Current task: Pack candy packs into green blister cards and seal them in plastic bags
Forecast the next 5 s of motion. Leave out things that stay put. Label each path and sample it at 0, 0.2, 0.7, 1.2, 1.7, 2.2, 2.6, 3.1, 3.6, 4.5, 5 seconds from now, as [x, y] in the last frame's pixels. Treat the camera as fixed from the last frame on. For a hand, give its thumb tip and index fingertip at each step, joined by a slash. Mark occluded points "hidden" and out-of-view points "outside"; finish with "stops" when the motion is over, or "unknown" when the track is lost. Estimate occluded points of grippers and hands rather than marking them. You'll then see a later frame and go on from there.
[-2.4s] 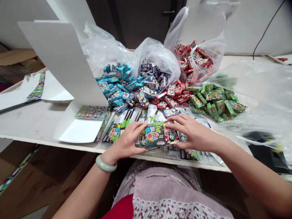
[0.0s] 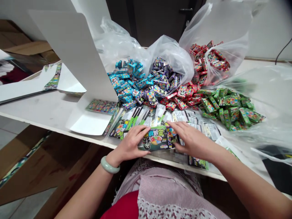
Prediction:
green and black candy card in clear bag: [154, 139] [154, 138] [151, 134] [133, 133] [121, 131] [127, 133] [134, 135] [147, 136] [145, 131] [165, 158] [162, 158]
purple candy pack: [172, 137] [172, 137] [165, 130] hidden hidden hidden hidden hidden hidden hidden hidden
blue candy pack: hidden hidden hidden hidden [132, 85] [160, 123] [166, 119] [164, 131] [157, 125] hidden hidden
left hand: [149, 151]/[152, 128] [149, 151]/[151, 127] [148, 149]/[147, 124] [133, 149]/[125, 123] [122, 145]/[113, 123] [127, 144]/[122, 123] [132, 148]/[131, 125] [142, 151]/[142, 125] [143, 145]/[138, 123] [161, 158]/[158, 135] [155, 147]/[154, 134]
right hand: [176, 143]/[165, 121] [175, 146]/[163, 125] [167, 138]/[166, 115] [142, 101]/[141, 100] [135, 85]/[136, 83] [160, 133]/[155, 116] [165, 131]/[161, 110] [167, 144]/[155, 125] [159, 140]/[157, 125] [170, 143]/[164, 140] [173, 143]/[172, 136]

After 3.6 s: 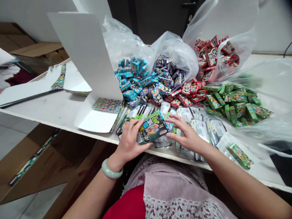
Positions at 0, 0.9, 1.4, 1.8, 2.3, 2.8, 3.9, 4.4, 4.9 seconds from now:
green and black candy card in clear bag: [152, 128] [173, 154] [172, 154] [183, 153] [172, 155] [170, 154] [181, 150] [180, 152] [179, 155]
left hand: [150, 141]/[145, 119] [169, 153]/[164, 131] [162, 143]/[161, 130] [164, 128]/[161, 122] [168, 131]/[166, 133] [165, 140]/[167, 138] [162, 132]/[163, 129] unknown
right hand: [166, 135]/[164, 122] [177, 139]/[171, 136] [180, 139]/[179, 132] [183, 133]/[184, 126] [175, 134]/[179, 135] [178, 142]/[177, 138] [237, 132]/[232, 135] [234, 131]/[230, 133] [191, 132]/[192, 136]

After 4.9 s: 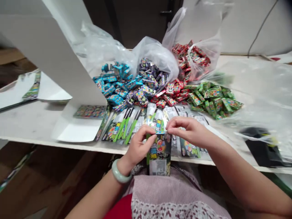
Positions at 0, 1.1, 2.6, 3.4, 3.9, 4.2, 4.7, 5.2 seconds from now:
green and black candy card in clear bag: [159, 154] [158, 157] hidden hidden [93, 108] stops
white sheet of round stickers: [221, 137] [221, 137] [221, 137] [225, 137] [220, 109] [207, 135] [194, 138] [189, 129]
green candy pack: [222, 144] [222, 144] [222, 144] [234, 137] [194, 140] stops
left hand: [155, 135]/[155, 135] [152, 159]/[153, 150] [146, 124]/[150, 122] [211, 133]/[211, 136] [193, 106]/[202, 105] [185, 143]/[196, 140] [181, 126]/[179, 128] [178, 122]/[176, 122]
right hand: [171, 130]/[173, 133] [153, 134]/[157, 136] [229, 132]/[224, 133] [240, 146]/[237, 137] [218, 135]/[207, 133] [220, 132]/[218, 121] [207, 132]/[205, 130] [208, 132]/[209, 126]

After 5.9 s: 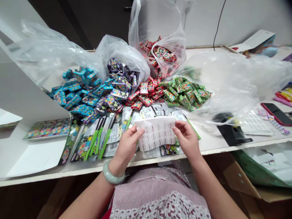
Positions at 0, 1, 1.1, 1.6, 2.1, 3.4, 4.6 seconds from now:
white sheet of round stickers: [156, 133] [155, 140] [153, 139] [151, 134] [153, 144] [151, 145] [149, 144]
left hand: [146, 130]/[146, 129] [141, 130]/[142, 127] [141, 130]/[142, 124] [140, 131]/[140, 132] [141, 131]/[139, 133] [141, 136]/[142, 135] [143, 134]/[141, 135]
right hand: [174, 128]/[174, 124] [169, 128]/[168, 123] [168, 129]/[167, 123] [168, 130]/[167, 129] [167, 132]/[170, 138] [161, 138]/[164, 141] [161, 134]/[159, 130]

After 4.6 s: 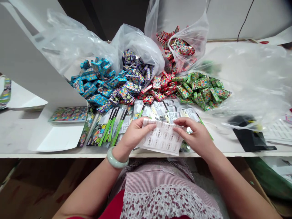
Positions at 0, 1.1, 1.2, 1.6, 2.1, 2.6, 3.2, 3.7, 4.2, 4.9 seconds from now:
white sheet of round stickers: [162, 137] [165, 142] [165, 143] [168, 150] [168, 151] [167, 139] [151, 120] [191, 125] [216, 127] [209, 129]
green candy pack: hidden hidden hidden hidden hidden hidden [183, 135] [223, 129] [209, 133] hidden
left hand: [156, 126]/[154, 127] [159, 129]/[158, 131] [159, 129]/[157, 131] [164, 134]/[161, 137] [163, 132]/[161, 138] [157, 128]/[155, 130] [145, 115]/[140, 112] [182, 115]/[180, 114] [204, 120]/[207, 115] [170, 153]/[178, 136]
right hand: [175, 129]/[173, 124] [174, 129]/[174, 130] [173, 130]/[174, 129] [161, 130]/[161, 129] [163, 126]/[162, 124] [182, 134]/[183, 132] [184, 134]/[185, 123] [221, 136]/[224, 122] [211, 139]/[209, 135] [174, 128]/[172, 113]

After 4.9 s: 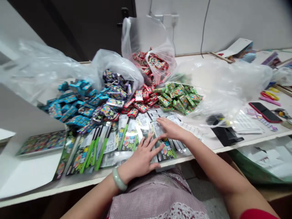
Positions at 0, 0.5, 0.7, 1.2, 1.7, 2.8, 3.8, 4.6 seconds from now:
green and black candy card in clear bag: [164, 146] [146, 151] [144, 156] [110, 150] [73, 134] [136, 167] [121, 171] [119, 175]
left hand: [158, 165]/[163, 146] [142, 172]/[144, 153] [144, 178]/[143, 150] [108, 148]/[113, 139] [72, 138]/[79, 129] [123, 148]/[118, 130] [121, 145]/[121, 146] [119, 157]/[119, 154]
right hand: [160, 138]/[156, 123] [142, 144]/[141, 129] [142, 136]/[143, 129] [115, 137]/[119, 139] [81, 127]/[92, 106] [144, 146]/[147, 126] [131, 145]/[133, 144] [136, 154]/[133, 153]

